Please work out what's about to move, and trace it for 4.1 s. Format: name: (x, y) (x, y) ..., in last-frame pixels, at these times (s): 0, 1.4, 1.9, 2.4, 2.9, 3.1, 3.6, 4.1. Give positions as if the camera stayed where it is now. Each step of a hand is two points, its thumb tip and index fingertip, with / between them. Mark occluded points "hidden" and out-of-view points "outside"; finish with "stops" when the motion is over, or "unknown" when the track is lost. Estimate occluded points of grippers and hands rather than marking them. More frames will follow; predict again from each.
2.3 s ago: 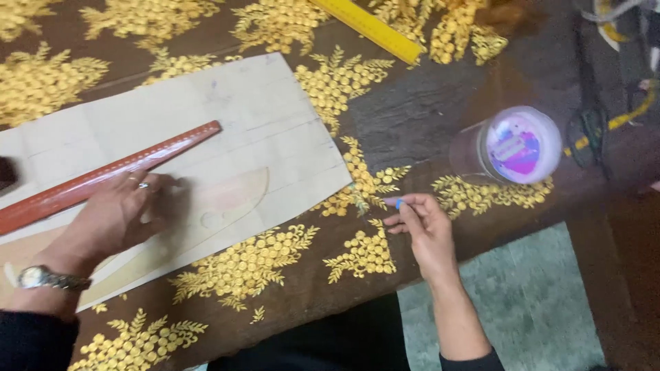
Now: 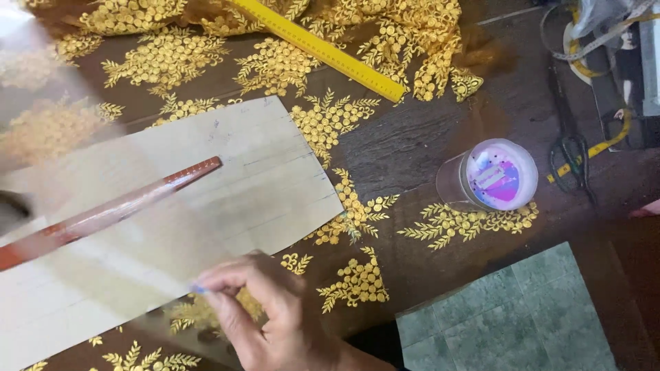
translucent French curve ruler: (93, 185) (179, 243) (182, 218) (159, 220) (179, 226) (189, 221) (196, 225) (197, 224)
small blue tailor's chalk: (198, 290) (323, 221) (283, 234) (286, 224) hidden hidden hidden hidden
cream paper sewing pattern: (139, 222) (158, 204) (151, 203) (152, 203) (144, 212) stops
left hand: (50, 192)/(40, 169) (160, 207)/(170, 183) (166, 178)/(178, 149) (141, 178)/(152, 146) (185, 180)/(197, 154) (201, 179)/(215, 156) (219, 188)/(225, 164) (222, 187)/(226, 171)
right hand: (209, 292)/(203, 286) (327, 224)/(325, 221) (286, 233)/(287, 237) (292, 226)/(286, 222) (268, 241)/(267, 242) (267, 250)/(264, 249) (288, 246)/(286, 241) (313, 224)/(314, 229)

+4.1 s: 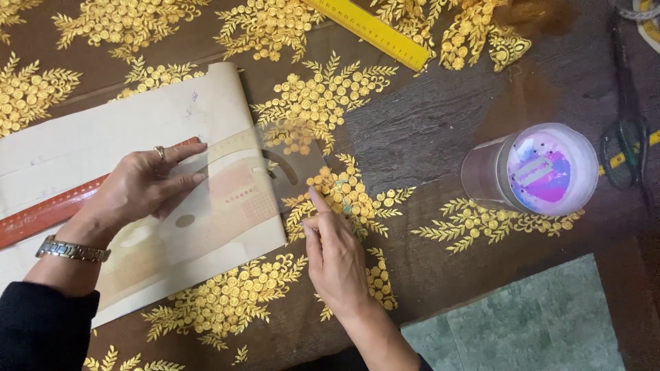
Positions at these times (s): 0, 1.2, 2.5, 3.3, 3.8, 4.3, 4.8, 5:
translucent French curve ruler: (170, 224) (172, 222) (179, 235) (127, 241) (155, 224) (143, 239) (126, 248) (132, 241)
small blue tailor's chalk: hidden hidden (366, 203) hidden hidden (380, 197) (420, 181) (420, 181)
cream paper sewing pattern: (119, 201) (119, 201) (119, 201) (110, 212) stops
left hand: (199, 179)/(206, 158) (200, 178)/(206, 150) (199, 171)/(209, 134) (158, 187)/(168, 169) (192, 173)/(200, 150) (181, 191)/(197, 166) (153, 193)/(152, 207) (161, 188)/(170, 171)
right hand: (307, 229)/(309, 234) (309, 225)/(310, 228) (367, 214)/(365, 208) (319, 236)/(319, 230) (326, 229)/(324, 227) (383, 205)/(383, 198) (339, 205)/(346, 216) (339, 203)/(348, 217)

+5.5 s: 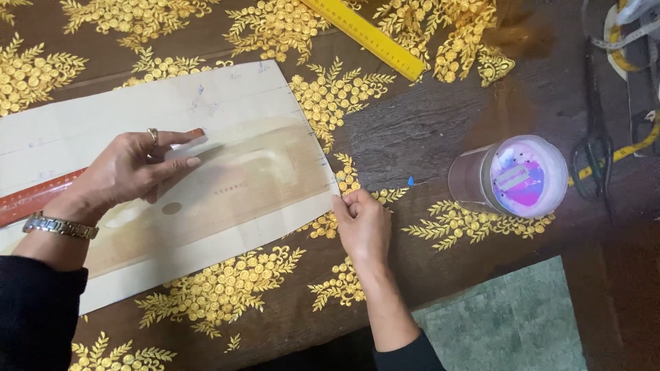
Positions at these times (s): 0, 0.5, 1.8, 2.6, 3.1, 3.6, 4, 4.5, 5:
translucent French curve ruler: (157, 212) (155, 202) (166, 206) (173, 202) stops
left hand: (194, 165)/(205, 144) (188, 152)/(190, 157) (202, 157)/(211, 147) (213, 156)/(218, 138) (214, 157)/(214, 135) (216, 155)/(214, 132) (210, 158)/(207, 134) stops
right hand: (335, 199)/(344, 213) (336, 198)/(343, 212) (337, 197)/(345, 212) (336, 197)/(347, 203) (335, 199)/(329, 184) stops

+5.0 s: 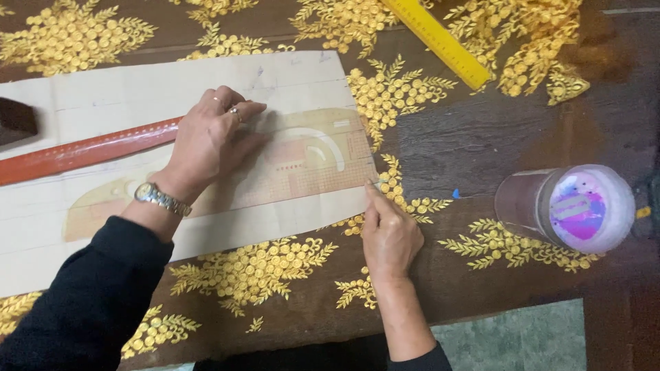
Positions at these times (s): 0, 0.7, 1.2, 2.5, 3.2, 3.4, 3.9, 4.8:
small blue tailor's chalk: (456, 194) (456, 194) (457, 194) (408, 168) (379, 156) stops
left hand: (262, 138)/(262, 115) (355, 185)/(369, 178) (354, 184)/(368, 180) (353, 184)/(367, 177) (355, 185)/(367, 177) stops
right hand: (375, 202)/(369, 186) (377, 203)/(371, 186) (458, 198)/(463, 198) (411, 174)/(412, 163) (385, 157)/(385, 157) stops

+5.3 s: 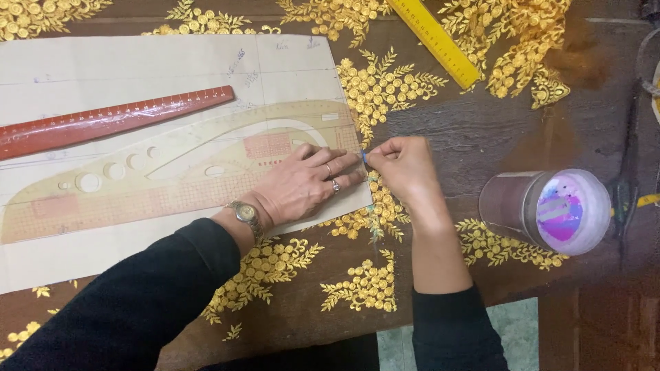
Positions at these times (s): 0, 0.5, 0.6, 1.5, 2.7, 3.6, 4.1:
translucent French curve ruler: (197, 174) (197, 174) (197, 174) (197, 174) (197, 181) (87, 163) (108, 141)
small blue tailor's chalk: (364, 156) (369, 169) (369, 173) (407, 212) (402, 219) hidden hidden
left hand: (341, 185)/(357, 176) (341, 185)/(359, 175) (341, 184)/(360, 176) (278, 154)/(287, 126) (205, 153)/(201, 126) (80, 89)/(80, 89) (262, 151)/(282, 141)
right hand: (373, 159)/(372, 158) (376, 171)/(374, 170) (375, 173)/(375, 172) (410, 217)/(411, 215) (401, 225)/(404, 214) (364, 228)/(364, 230) (366, 227)/(364, 224)

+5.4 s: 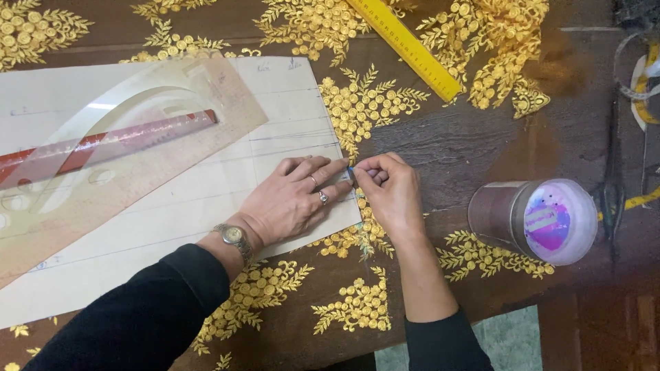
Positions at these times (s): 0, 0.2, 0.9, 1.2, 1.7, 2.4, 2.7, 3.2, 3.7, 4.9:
small blue tailor's chalk: (351, 172) (351, 171) (364, 181) (365, 186) (358, 191) (359, 189) (368, 175) (393, 174) (387, 186) (351, 165)
right hand: (360, 174)/(359, 169) (361, 174)/(360, 170) (373, 185)/(370, 184) (373, 192)/(373, 188) (365, 195)/(364, 192) (367, 191)/(366, 186) (371, 182)/(371, 177) (398, 180)/(400, 178) (392, 192)/(393, 186) (359, 166)/(357, 164)

